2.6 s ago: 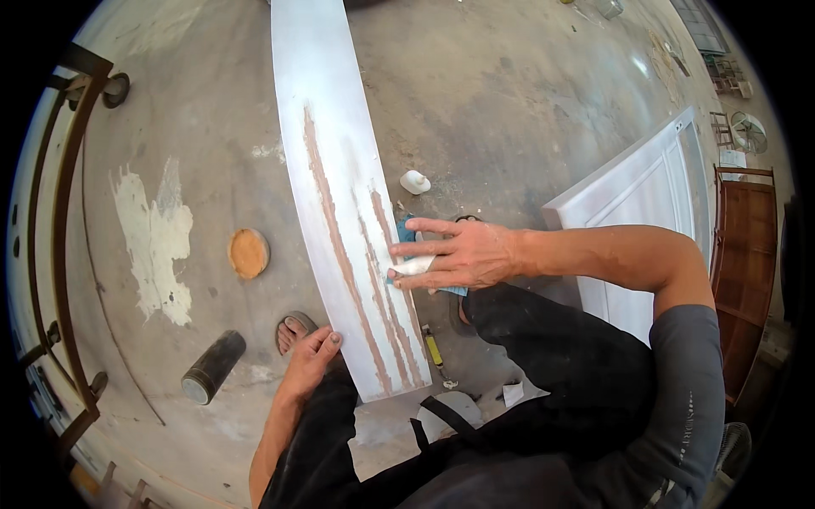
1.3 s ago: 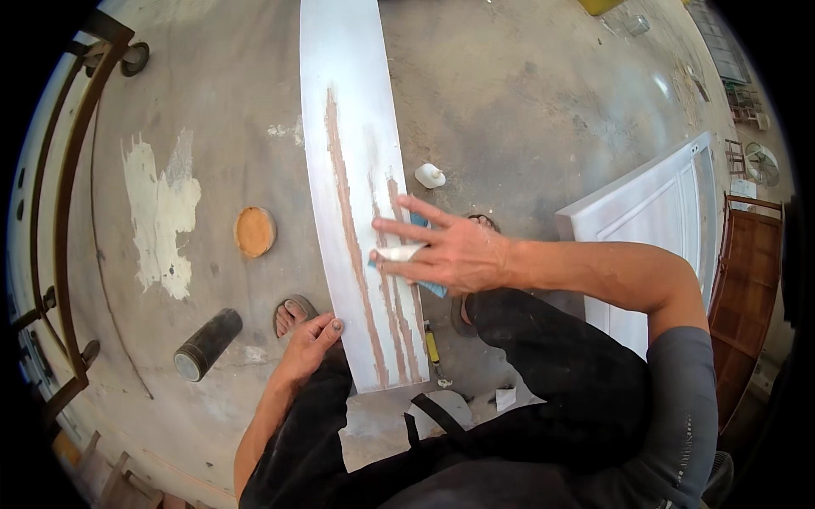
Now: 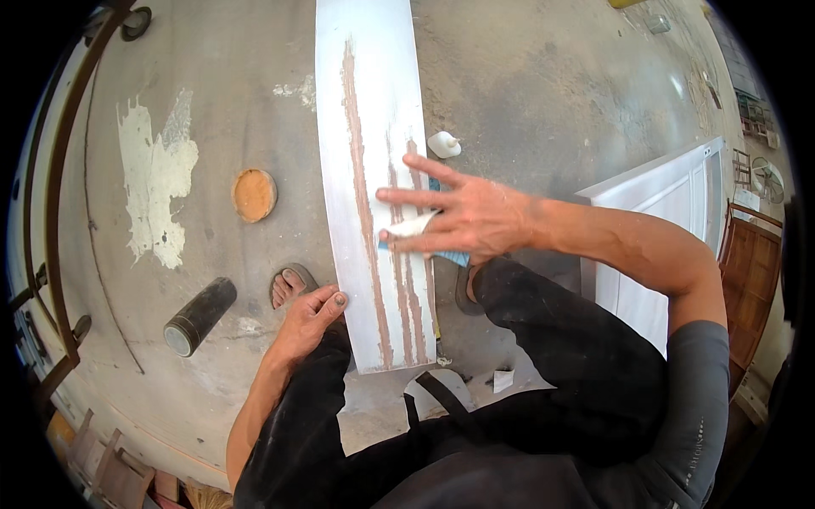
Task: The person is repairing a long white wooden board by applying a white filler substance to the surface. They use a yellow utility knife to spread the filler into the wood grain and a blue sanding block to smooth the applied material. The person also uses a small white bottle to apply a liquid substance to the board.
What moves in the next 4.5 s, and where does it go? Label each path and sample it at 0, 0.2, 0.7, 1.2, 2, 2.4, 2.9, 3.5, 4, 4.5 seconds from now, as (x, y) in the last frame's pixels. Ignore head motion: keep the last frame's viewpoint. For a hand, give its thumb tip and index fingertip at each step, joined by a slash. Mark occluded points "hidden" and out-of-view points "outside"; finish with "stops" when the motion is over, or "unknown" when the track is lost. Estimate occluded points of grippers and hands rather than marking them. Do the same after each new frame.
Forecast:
long white wooden board: (372, 159) (382, 119) (387, 22) (383, 28) (362, 76) (357, 96) (359, 106) (356, 134) (343, 57) (343, 57)
white sandpaper sheet with blue backing: (415, 229) (413, 159) (441, 176) (424, 193) (403, 288) (421, 278) (440, 253) stops
left hand: (343, 294)/(352, 293) (342, 293)/(352, 294) (329, 161)/(320, 171) (335, 143)/(323, 157) (324, 290)/(315, 280) (336, 284)/(329, 279) (366, 241)/(320, 217) (369, 237)/(325, 211) (366, 229)/(323, 206) (385, 238)/(347, 213)
right hand: (451, 243)/(403, 246) (435, 207)/(381, 187) (430, 164)/(427, 153) (390, 204)/(399, 185) (405, 294)/(396, 292) (419, 280)/(419, 271) (427, 109)/(387, 65) (429, 253)/(414, 234) (496, 248)/(493, 244) (267, 195)/(270, 186)

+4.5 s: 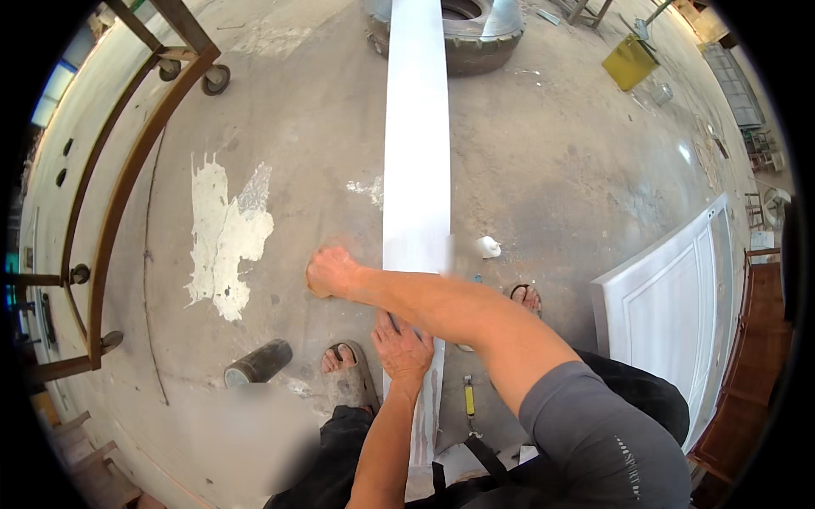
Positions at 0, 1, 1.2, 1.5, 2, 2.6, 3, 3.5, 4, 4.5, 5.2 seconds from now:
right hand: (325, 281)/(327, 273) (443, 143)/(444, 141) (440, 147)/(438, 141) (454, 165)/(438, 140) (457, 181)/(437, 144) (463, 178)/(429, 147) (466, 219)/(430, 190) (475, 236)/(433, 212) (468, 244)/(428, 217) (471, 255)/(431, 234) (473, 262)/(435, 245)

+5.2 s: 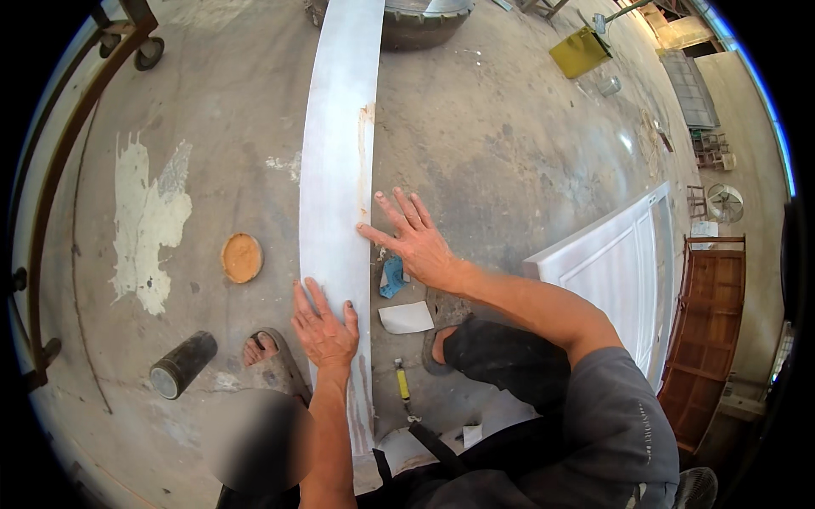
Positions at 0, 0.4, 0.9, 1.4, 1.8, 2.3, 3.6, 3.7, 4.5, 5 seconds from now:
small white squeeze bottle: (412, 224) (412, 224) (412, 224) (412, 224) (412, 224) (412, 224) (387, 140) (391, 176) (403, 126) (400, 127)
left hand: (344, 305)/(308, 279) (345, 304)/(308, 279) (344, 307)/(308, 282) (346, 304)/(309, 279) (343, 305)/(310, 281) (337, 305)/(305, 278) (335, 319)/(303, 290) stops
right hand: (404, 239)/(363, 220) (373, 272)/(352, 237) (367, 128)/(366, 94) (363, 279)/(343, 242) (377, 323)/(354, 309) (428, 248)/(435, 218) (398, 155)/(380, 135) (404, 184)/(389, 168) (397, 132)/(394, 125) (396, 131)/(393, 127)

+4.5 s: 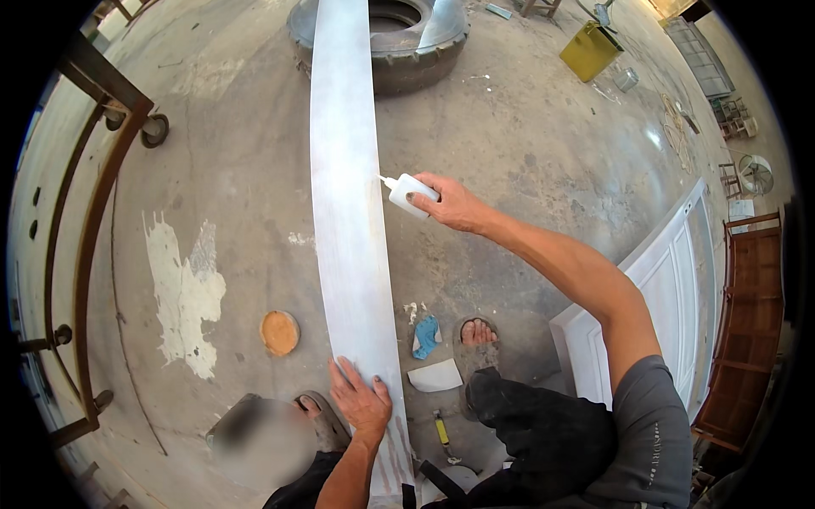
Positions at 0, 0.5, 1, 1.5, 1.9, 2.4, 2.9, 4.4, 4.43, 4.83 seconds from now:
small white squeeze bottle: (411, 195) (409, 196) (410, 201) (411, 204) (411, 208) (414, 213) (401, 197) (410, 240) (410, 242) (417, 253)
right hand: (408, 198)/(406, 186) (407, 197)/(405, 188) (409, 203)/(407, 196) (409, 205)/(407, 196) (410, 210)/(409, 201) (411, 213)/(409, 205) (398, 198)/(399, 190) (408, 241)/(408, 232) (408, 243)/(408, 234) (414, 255)/(413, 246)

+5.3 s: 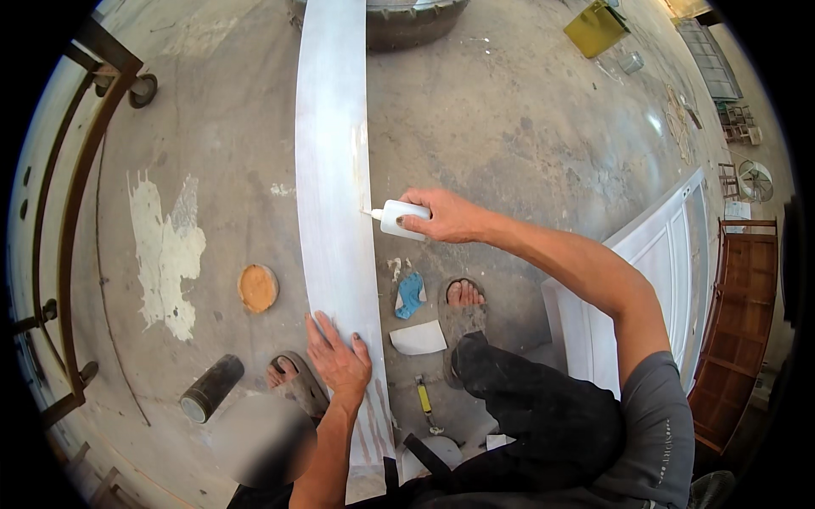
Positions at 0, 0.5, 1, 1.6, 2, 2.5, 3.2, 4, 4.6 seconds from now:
crumpled blue and white rag: (409, 294) (409, 294) (409, 294) (409, 294) (409, 294) (409, 294) (409, 294) (401, 264) (375, 143)
small white squeeze bottle: (404, 219) (406, 242) (410, 258) (408, 251) (392, 255) (382, 240) (435, 207) (439, 216) (439, 216)
right hand: (402, 224)/(398, 211) (405, 247)/(402, 236) (409, 262)/(404, 251) (407, 256)/(405, 245) (391, 259)/(390, 249) (387, 250)/(385, 233) (438, 215)/(443, 197) (406, 256)/(406, 243) (368, 130)/(379, 138)

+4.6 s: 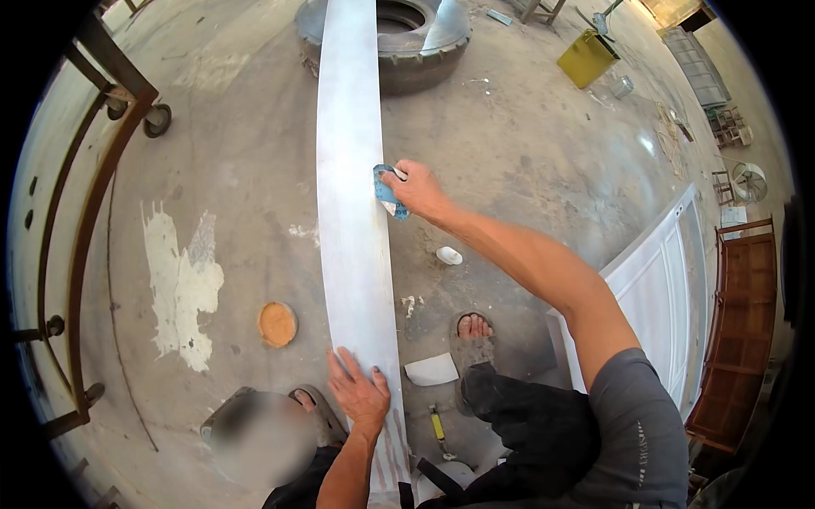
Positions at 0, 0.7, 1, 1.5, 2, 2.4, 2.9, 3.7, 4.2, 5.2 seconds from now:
crumpled blue and white rag: (390, 190) (395, 208) (397, 196) (386, 185) (392, 234) (404, 291) (404, 280) (432, 313) stops
yellow utility knife: (437, 425) (437, 425) (437, 425) (437, 425) (437, 425) (437, 425) (437, 425) (437, 425) (433, 419) (404, 321)
right hand: (382, 177)/(391, 183) (386, 196)/(396, 203) (384, 182)/(397, 185) (371, 175)/(391, 179) (374, 224)/(395, 226) (383, 274)/(406, 271) (385, 274)/(403, 275) (456, 395)/(462, 390) (432, 422)/(443, 416) (408, 331)/(397, 303)

